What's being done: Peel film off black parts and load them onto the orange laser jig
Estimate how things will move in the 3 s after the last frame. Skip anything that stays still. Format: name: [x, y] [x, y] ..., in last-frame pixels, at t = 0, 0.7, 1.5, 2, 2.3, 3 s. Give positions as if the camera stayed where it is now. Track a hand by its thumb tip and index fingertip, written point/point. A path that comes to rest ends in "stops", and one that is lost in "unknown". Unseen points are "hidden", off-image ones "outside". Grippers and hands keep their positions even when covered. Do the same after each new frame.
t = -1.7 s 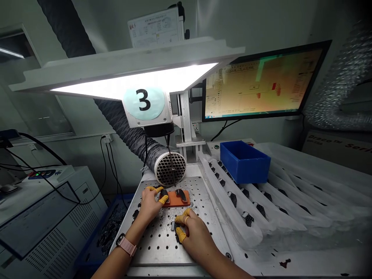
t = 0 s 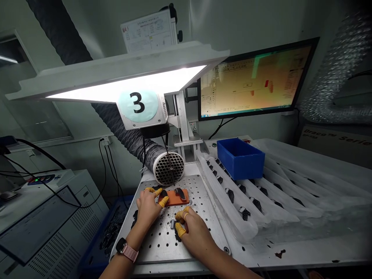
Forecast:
left hand: [165, 197]/[160, 192] [161, 205]/[168, 200] [162, 207]/[170, 203] [163, 207]/[170, 202] [159, 202]/[164, 196] [143, 204]/[140, 201]
right hand: [182, 225]/[177, 223] [183, 225]/[177, 223] [183, 225]/[177, 225] [183, 225]/[177, 225] [183, 224]/[177, 224] [179, 234]/[176, 225]

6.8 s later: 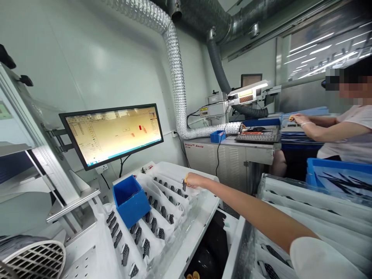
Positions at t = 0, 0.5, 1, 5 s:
curved black plastic part: [184, 184] [184, 189] [186, 194] hidden
right hand: [182, 179]/[184, 181] [181, 184]/[183, 183] [189, 189]/[187, 190] [130, 200]/[131, 191]

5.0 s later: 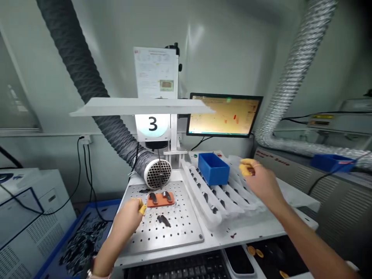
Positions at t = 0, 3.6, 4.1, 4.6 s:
left hand: [141, 208]/[144, 212] outside outside outside

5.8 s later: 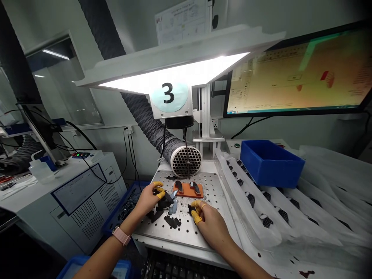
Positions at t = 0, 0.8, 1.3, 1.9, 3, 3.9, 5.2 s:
left hand: [163, 193]/[163, 185] [165, 199]/[166, 195] [165, 207]/[172, 202] [168, 213]/[174, 213] [172, 196]/[169, 193] [150, 188]/[154, 183] unknown

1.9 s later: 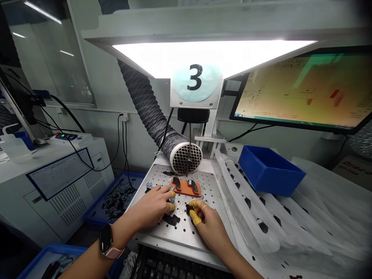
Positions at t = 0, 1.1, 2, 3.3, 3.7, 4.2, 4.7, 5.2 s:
curved black plastic part: [193, 185] [193, 185] [193, 185] [193, 185] [193, 185] [193, 185] [194, 202] [197, 202]
handful of film-covered black parts: hidden [165, 195] [156, 199] stops
curved black plastic part: [189, 209] [189, 209] [190, 209] [190, 209] [189, 210] [197, 204] [196, 190] [191, 194]
left hand: [166, 210]/[172, 211] [170, 193]/[167, 189] [147, 181]/[151, 177] unknown
right hand: [193, 211]/[189, 207] [193, 211]/[189, 207] [194, 211]/[189, 207] [193, 211]/[189, 207] [194, 212]/[189, 208] [199, 201]/[199, 199] [203, 192]/[198, 190] [194, 197]/[192, 195]

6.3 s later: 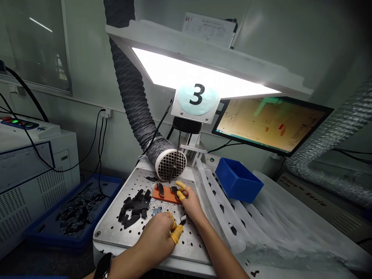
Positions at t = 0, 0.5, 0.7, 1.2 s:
left hand: [179, 227]/[173, 241] [178, 224]/[174, 238] [178, 223]/[175, 238] [180, 217]/[174, 234]

